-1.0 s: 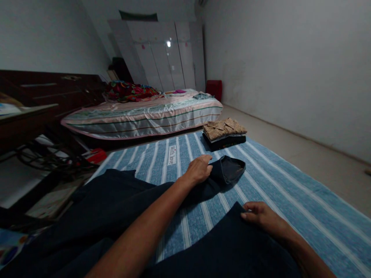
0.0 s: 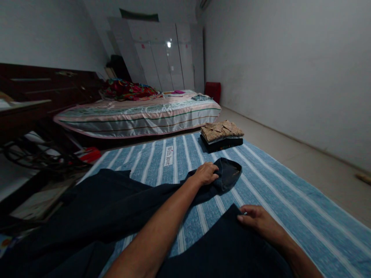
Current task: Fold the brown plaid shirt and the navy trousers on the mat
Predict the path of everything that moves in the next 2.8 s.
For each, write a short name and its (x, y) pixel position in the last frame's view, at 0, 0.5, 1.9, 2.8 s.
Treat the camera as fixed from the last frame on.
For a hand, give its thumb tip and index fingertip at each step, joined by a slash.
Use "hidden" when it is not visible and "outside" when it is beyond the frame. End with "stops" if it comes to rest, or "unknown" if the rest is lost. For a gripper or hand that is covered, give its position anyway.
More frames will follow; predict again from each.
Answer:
navy trousers: (104, 212) (101, 216) (105, 242) (111, 241)
left hand: (217, 177)/(219, 174) (217, 153)/(216, 158) (246, 196)/(245, 203) (245, 203)/(239, 213)
right hand: (237, 218)/(237, 221) (236, 219)/(235, 223) (248, 198)/(242, 196) (249, 202)/(243, 198)

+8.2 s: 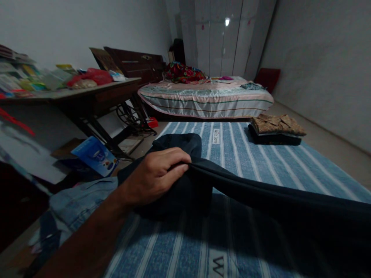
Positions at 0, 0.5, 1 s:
navy trousers: (220, 181) (224, 194) (223, 204)
left hand: (187, 165)/(190, 166) (195, 172)/(197, 177) (205, 179)/(207, 184)

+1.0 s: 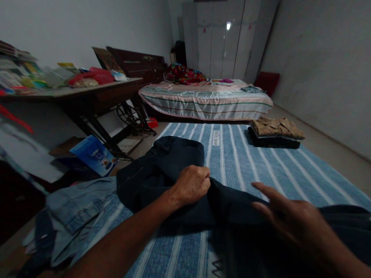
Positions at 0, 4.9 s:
navy trousers: (223, 205) (204, 175)
left hand: (206, 180)/(208, 185) (169, 165)/(170, 166)

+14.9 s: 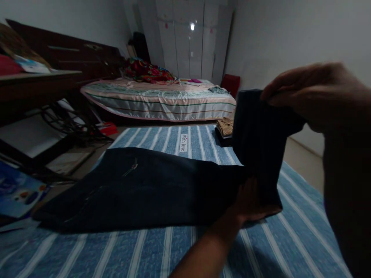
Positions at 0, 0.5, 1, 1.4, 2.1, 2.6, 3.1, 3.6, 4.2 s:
navy trousers: (185, 192) (155, 196) (158, 196) (166, 192) (173, 196) (179, 196) (158, 197) (158, 197) (156, 193)

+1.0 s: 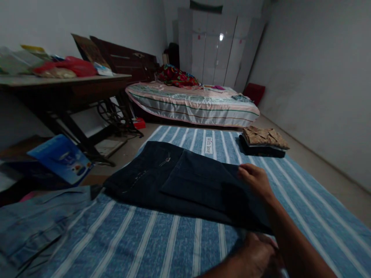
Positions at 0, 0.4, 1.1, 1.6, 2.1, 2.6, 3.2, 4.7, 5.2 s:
navy trousers: (191, 185) (194, 184) (201, 189) (207, 190) (191, 186) (190, 187) (187, 183) (178, 181) (176, 182)
left hand: (285, 246)/(286, 250) (183, 170)/(182, 169) (182, 167)/(177, 169) (187, 164)/(182, 162) (160, 160)/(155, 160) (154, 162)/(149, 162) (157, 164)/(153, 160) (242, 195)/(239, 182) (243, 195)/(238, 182)
right hand: (239, 169)/(237, 170) (266, 192)/(266, 191) (265, 195)/(266, 195) (263, 191)/(266, 196) (247, 189)/(253, 189) (244, 190)/(251, 190) (240, 192)/(244, 192) (233, 172)/(233, 170) (231, 169)/(232, 167)

